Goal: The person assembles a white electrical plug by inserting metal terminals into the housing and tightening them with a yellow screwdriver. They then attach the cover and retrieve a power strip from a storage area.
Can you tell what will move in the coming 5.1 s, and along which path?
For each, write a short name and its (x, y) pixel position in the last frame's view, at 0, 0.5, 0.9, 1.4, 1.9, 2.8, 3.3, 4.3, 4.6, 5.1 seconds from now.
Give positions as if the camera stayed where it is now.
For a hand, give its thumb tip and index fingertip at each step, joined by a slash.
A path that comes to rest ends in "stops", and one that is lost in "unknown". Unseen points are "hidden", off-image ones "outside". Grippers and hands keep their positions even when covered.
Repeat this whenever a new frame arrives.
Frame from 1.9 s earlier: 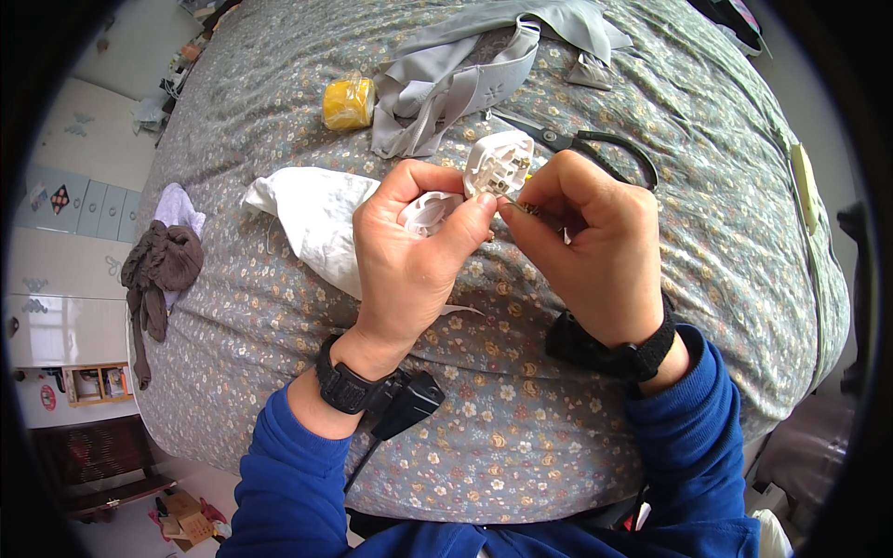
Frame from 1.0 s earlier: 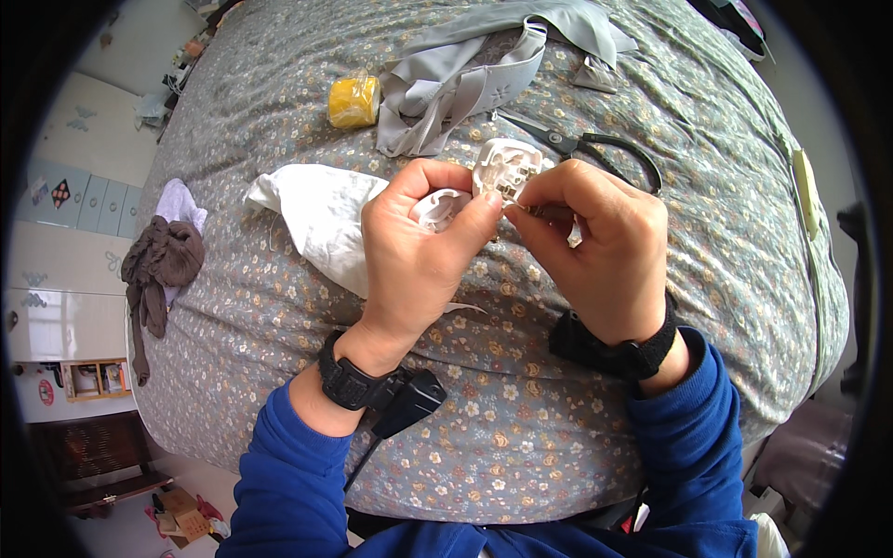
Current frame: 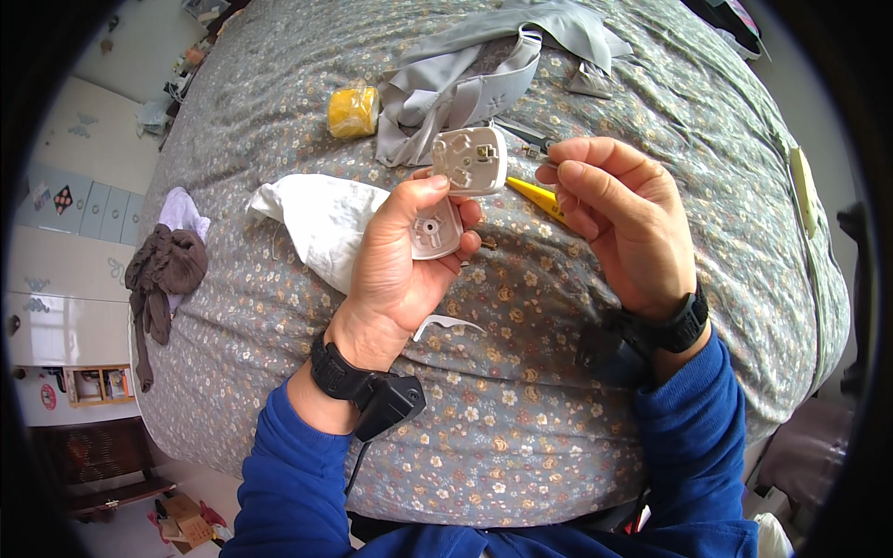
white plug base housing: (470, 160) (478, 166) (486, 167) (490, 172) (501, 183) (505, 189) (504, 191) (509, 198) (508, 192) (496, 181)
white plug cover: (434, 227) (437, 233) (441, 233) (440, 232) (431, 216) (440, 220) (444, 218) (450, 234) (449, 237) (439, 231)
metal plug pin terminal: (539, 152) (523, 179) (515, 187) (526, 173) (528, 176) (520, 182) (521, 180) (523, 189) (542, 174) (598, 149)
left hand: (435, 178)/(449, 170) (445, 184)/(452, 172) (458, 191)/(456, 173) (462, 195)/(462, 178) (481, 204)/(472, 195) (491, 211)/(480, 206) (493, 209)/(484, 208) (486, 197)/(483, 198) (473, 192)/(474, 187) (456, 181)/(467, 184)
right hand: (569, 167)/(555, 152) (543, 185)/(541, 171) (529, 198)/(535, 190) (551, 178)/(550, 168) (545, 180)/(545, 169) (545, 195)/(544, 186) (540, 188)/(539, 179) (539, 195)/(531, 176) (547, 186)/(539, 153) (604, 156)/(575, 110)

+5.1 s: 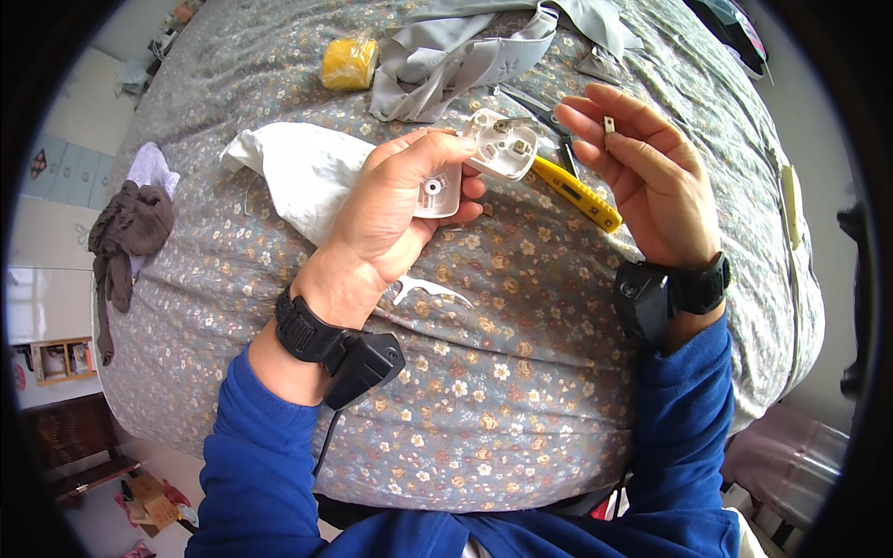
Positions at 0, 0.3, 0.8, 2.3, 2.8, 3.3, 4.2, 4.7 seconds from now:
white plug base housing: (501, 145) (493, 138) (493, 136) (523, 166) (524, 209) (526, 215) (526, 212) (499, 155)
white plug cover: (435, 190) (433, 184) (432, 183) (453, 191) (421, 157) (445, 186) (443, 198) (442, 205)
metal plug pin terminal: (610, 128) (603, 133) hidden (545, 152) (530, 187) (526, 187) hidden hidden
left hand: (462, 138)/(470, 144) (449, 132)/(467, 136) (449, 130)/(466, 133) (495, 159)/(494, 151) (468, 162)/(464, 169) (477, 208)/(476, 191) (517, 249)/(534, 173) (492, 164)/(496, 153)
right hand: (615, 136)/(591, 87) (605, 138)/(584, 87) (574, 165)/(551, 132) (561, 153)/(535, 142) (551, 172)/(535, 181) (588, 191)/(564, 168) (598, 143)/(572, 111) (570, 169)/(543, 137)

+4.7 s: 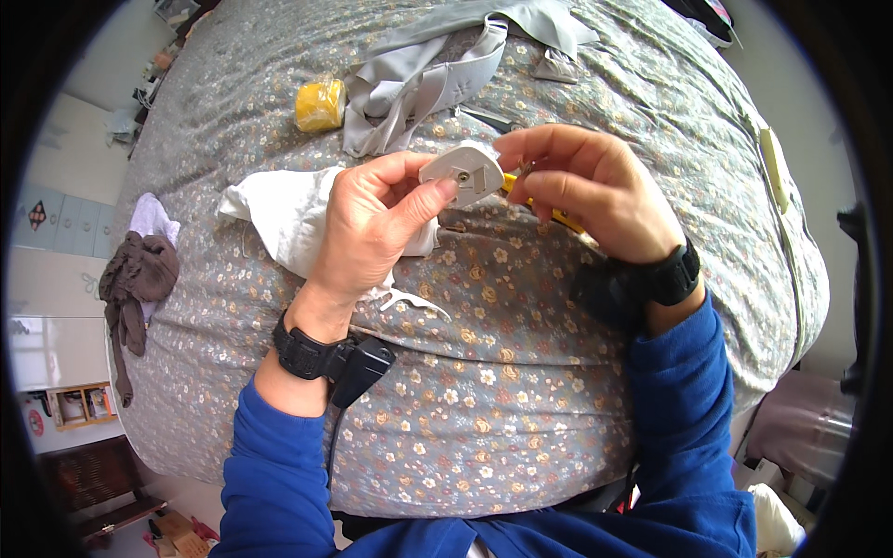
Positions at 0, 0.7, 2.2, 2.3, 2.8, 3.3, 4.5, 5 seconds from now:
white plug base housing: (462, 176) (476, 179) (513, 139) (504, 139) (489, 148) (485, 153) (484, 147) (482, 140)
metal plug pin terminal: hidden hidden (481, 163) (480, 162) (472, 169) (467, 172) (464, 178) (475, 177)
left hand: (454, 186)/(459, 174) (414, 146)/(438, 159) (470, 185)/(463, 173) (472, 186)/(467, 174) (466, 182)/(460, 178) (465, 189)/(455, 183) (465, 190)/(435, 169) (468, 192)/(470, 164)
right hand: (527, 178)/(499, 152) (506, 179)/(493, 177) (529, 150)/(486, 156) (536, 139)/(484, 161) (532, 142)/(485, 179) (531, 141)/(485, 181) (534, 138)/(487, 195) (539, 131)/(493, 200)

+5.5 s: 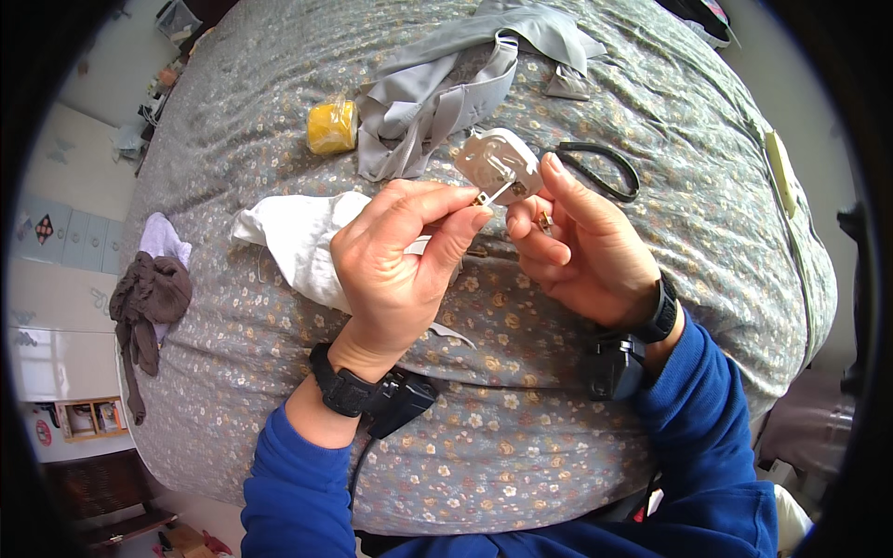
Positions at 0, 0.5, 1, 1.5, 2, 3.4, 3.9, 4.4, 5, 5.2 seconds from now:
white plug base housing: (498, 166) (497, 166) (498, 166) (500, 169) (519, 180) (489, 186) (478, 195) (505, 203) (557, 224) (553, 221)
metal plug pin terminal: (490, 195) (487, 198) (478, 186) (470, 187) (490, 194) (460, 198) (453, 206) (488, 217) (538, 271) (532, 269)
left hand: (482, 216)/(469, 194) (482, 216)/(466, 196) (464, 203)/(450, 197) (448, 193)/(455, 196) (462, 209)/(458, 205) (427, 195)/(438, 193) (423, 205)/(428, 203) (465, 217)/(455, 225) (524, 284)/(502, 289) (518, 279)/(498, 285)
right hand: (558, 151)/(515, 212) (551, 160)/(518, 207) (555, 159)/(506, 195) (536, 184)/(501, 181) (528, 198)/(492, 198) (514, 206)/(513, 211) (504, 216)/(502, 220) (512, 221)/(507, 219) (551, 240)/(536, 197) (551, 246)/(535, 190)

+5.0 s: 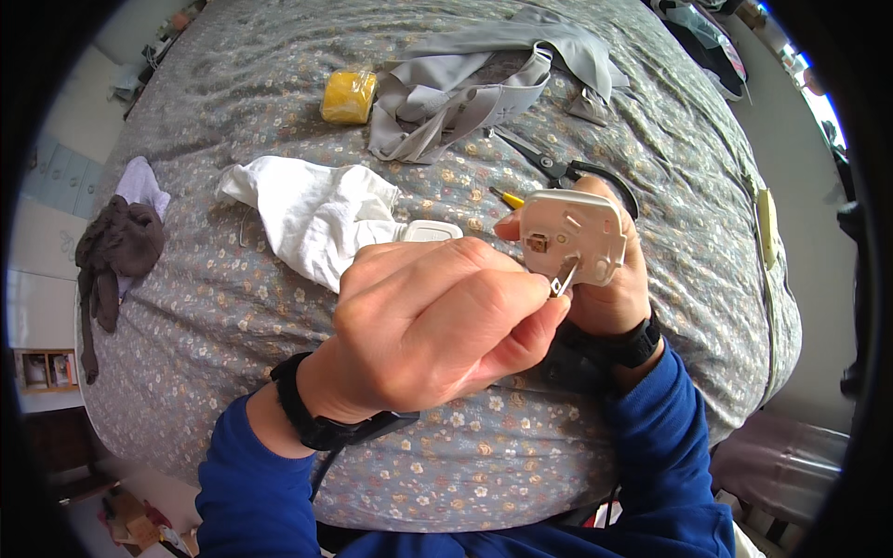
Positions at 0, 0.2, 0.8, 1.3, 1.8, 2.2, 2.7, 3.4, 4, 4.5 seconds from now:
white plug base housing: (572, 237) (570, 234) (569, 227) (540, 224) (551, 243) (560, 211) (521, 196) (526, 223) stops
metal plug pin terminal: (562, 279) (558, 276) (552, 264) (520, 245) (548, 261) (565, 226) (525, 206) (524, 228) (522, 234) (530, 234)
metal plug pin terminal: hidden hidden hidden hidden hidden hidden hidden (594, 177) (576, 188) (576, 198)
left hand: (543, 289)/(530, 291) (539, 284)/(527, 286) (535, 269)/(514, 273) (523, 249)/(495, 251) (551, 282)/(522, 175) (569, 301)/(547, 176) (514, 238)/(521, 172) (504, 257)/(529, 204) (503, 260)/(531, 211) (510, 264)/(531, 227)
right hand: (569, 251)/(552, 208) (570, 257)/(552, 201) (563, 246)/(548, 192) (548, 230)/(535, 226) (547, 238)/(542, 237) (537, 227)/(531, 202) (542, 250)/(514, 192) (603, 177)/(579, 146) (587, 198)/(569, 163) (597, 200)/(577, 175)

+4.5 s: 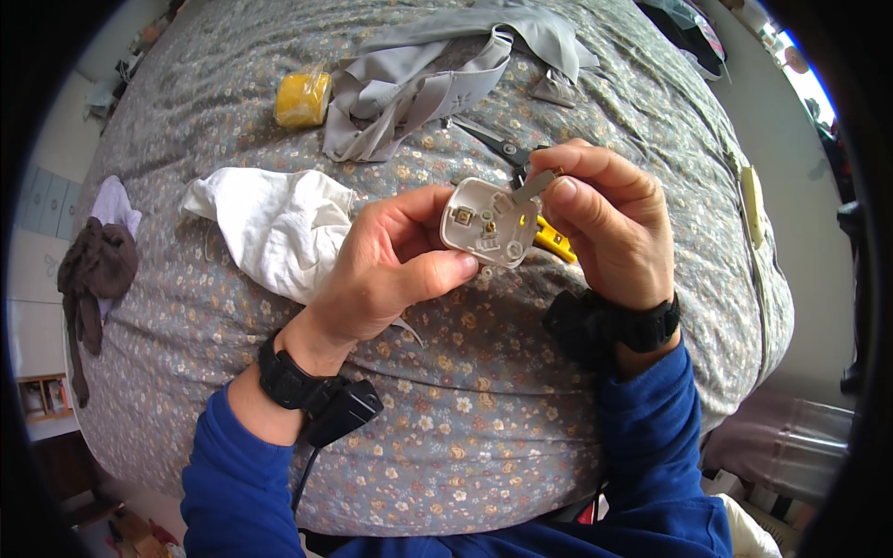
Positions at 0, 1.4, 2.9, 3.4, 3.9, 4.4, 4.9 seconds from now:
metal plug pin terminal: (490, 227) (490, 226) (496, 233) (500, 230) (501, 235) (507, 245) (500, 247)
metal plug pin terminal: (536, 186) (516, 203) (514, 210) (508, 206) stops
left hand: (468, 261)/(492, 220) (461, 262)/(493, 217) (467, 269)/(494, 220) (473, 257)/(495, 218) (471, 258)/(496, 203) (472, 264)/(492, 201) (467, 263)/(483, 186)
right hand: (559, 186)/(536, 160) (541, 199)/(518, 187) (532, 208)/(532, 194) (526, 206)/(521, 200) (520, 201)/(502, 185) (516, 205)/(492, 192) (538, 193)/(501, 178)

